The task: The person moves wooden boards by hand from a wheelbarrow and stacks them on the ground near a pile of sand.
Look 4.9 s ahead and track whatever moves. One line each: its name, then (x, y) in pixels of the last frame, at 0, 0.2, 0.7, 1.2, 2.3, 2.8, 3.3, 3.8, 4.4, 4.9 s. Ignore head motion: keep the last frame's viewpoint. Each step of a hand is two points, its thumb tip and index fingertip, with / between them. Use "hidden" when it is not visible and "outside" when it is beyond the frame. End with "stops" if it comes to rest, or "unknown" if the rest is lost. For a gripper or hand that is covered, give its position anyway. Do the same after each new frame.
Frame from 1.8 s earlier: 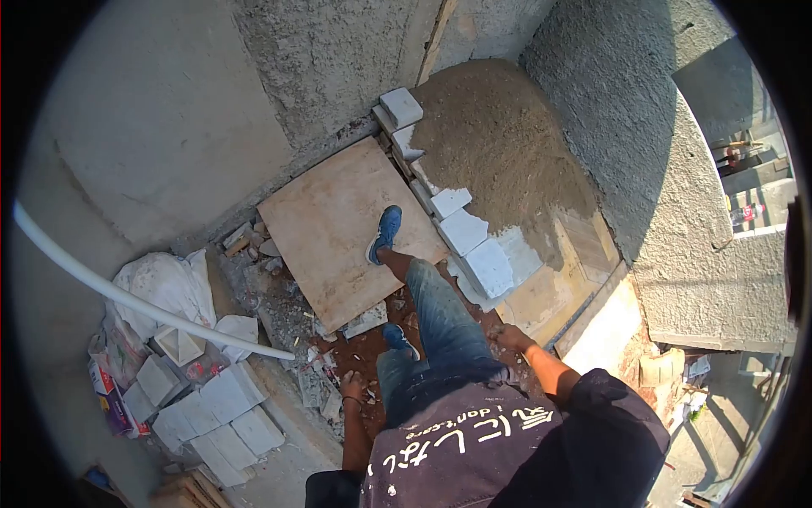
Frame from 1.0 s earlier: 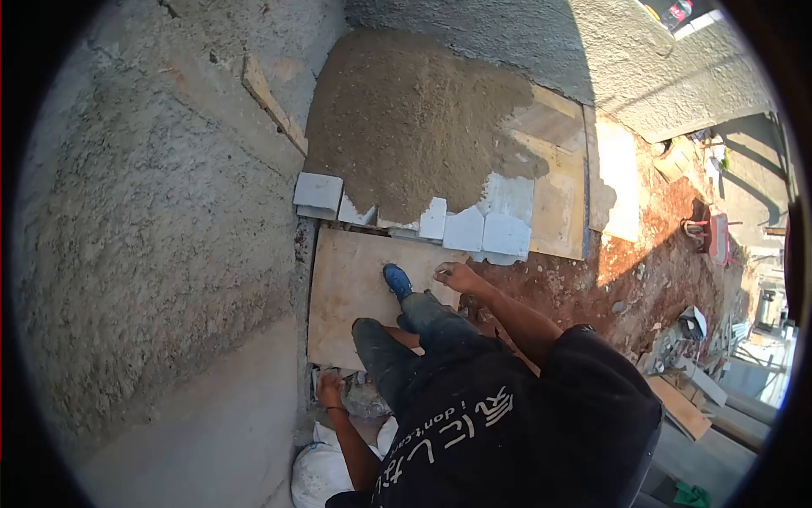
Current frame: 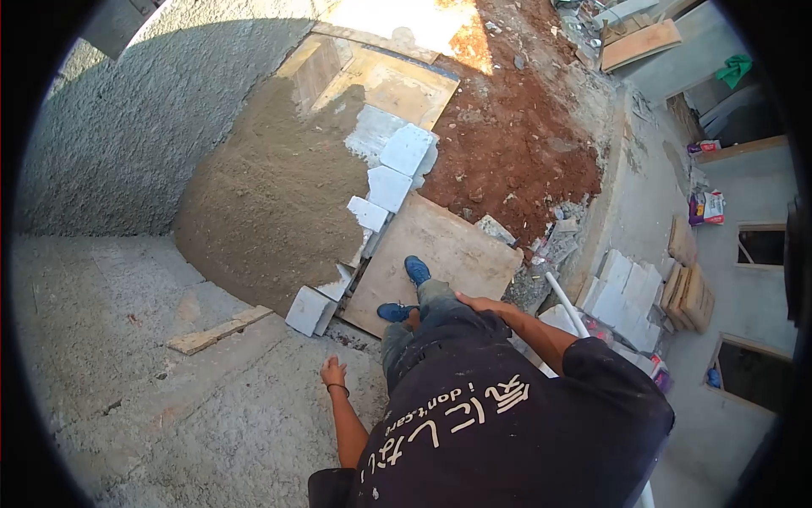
left hand: (332, 356)/(332, 355) (342, 342)/(340, 341) (309, 341)/(308, 342) (347, 294)/(345, 289) (405, 210)/(400, 210) (445, 126)/(441, 128) (439, 149)/(434, 155) (474, 67)/(471, 73) (487, 44)/(484, 47) (548, 61)/(547, 65)
right hand: (459, 290)/(456, 313) (460, 284)/(465, 282) (449, 365)/(450, 368) (442, 388)/(438, 393) (515, 306)/(508, 311) (493, 283)/(483, 287) (547, 232)/(544, 240) (560, 114)/(558, 120) (575, 80)/(572, 83) outside/(547, 3)

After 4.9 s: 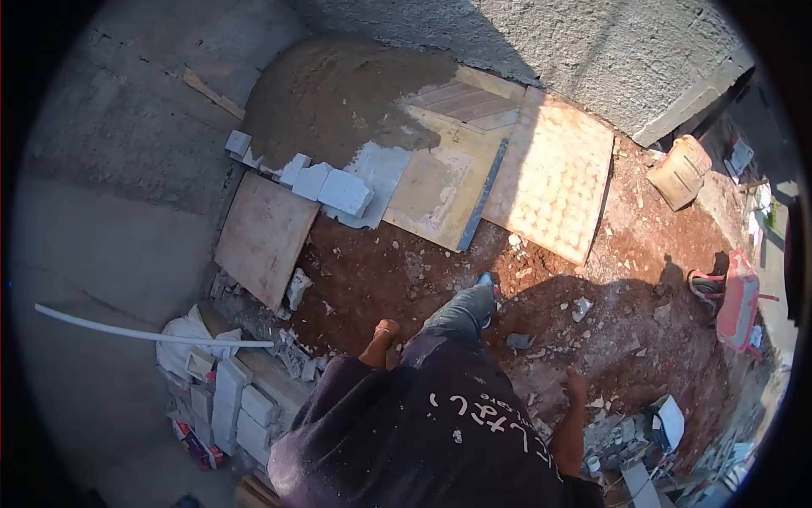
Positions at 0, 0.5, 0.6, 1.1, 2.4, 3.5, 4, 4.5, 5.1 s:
left hand: (396, 335)/(393, 334) (456, 290)/(453, 287) (440, 298)/(437, 295) (488, 358)/(481, 357) (447, 296)/(448, 292) (600, 234)/(598, 232) (643, 105)/(637, 104) (617, 116)/(611, 117) (662, 85)/(658, 86)
right hand: (567, 369)/(565, 371) (571, 301)/(569, 299) (582, 296)/(580, 295) (599, 279)/(597, 278) (601, 329)/(603, 326) (651, 334)/(648, 335) (679, 233)/(674, 236) (632, 236)/(627, 238) (656, 157)/(652, 160)

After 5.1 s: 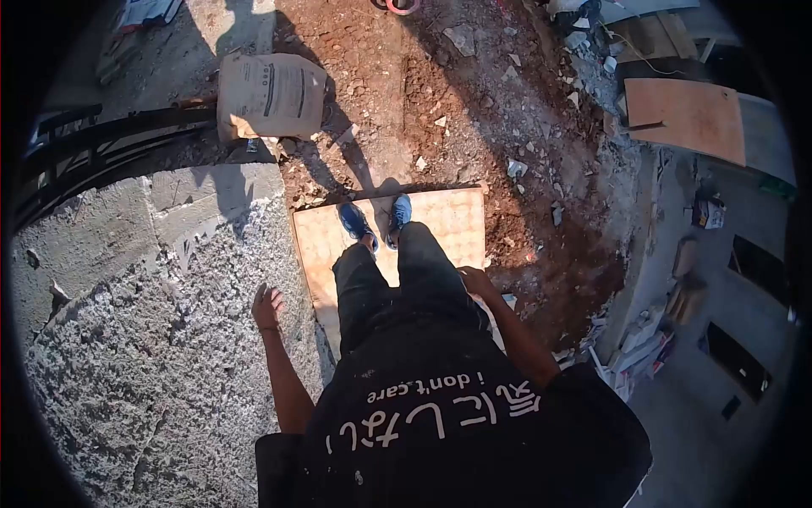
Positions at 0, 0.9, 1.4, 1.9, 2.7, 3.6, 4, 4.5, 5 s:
left hand: (269, 290)/(265, 284) (293, 259)/(291, 252) (333, 124)/(331, 118) (394, 16)/(390, 20) outside unknown
right hand: (457, 275)/(456, 271) (463, 278)/(460, 276) (507, 213)/(502, 215) outside outside outside outside outside outside

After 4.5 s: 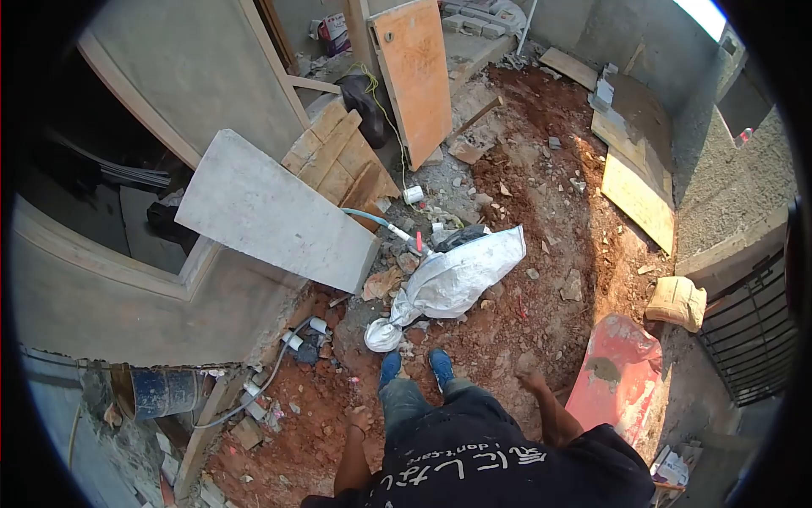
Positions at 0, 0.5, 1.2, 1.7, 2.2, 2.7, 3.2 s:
left hand: (367, 408)/(369, 406) (337, 365)/(340, 364) (325, 345)/(322, 345) (327, 354)/(330, 356) (333, 351)/(339, 350) (330, 349)/(333, 350) (350, 359)/(355, 359)
right hand: (517, 378)/(515, 371) (441, 419)/(444, 415) (423, 427)/(427, 427) (433, 423)/(434, 420) (429, 431)/(428, 428) (431, 426)/(430, 423) (426, 453)/(424, 452)

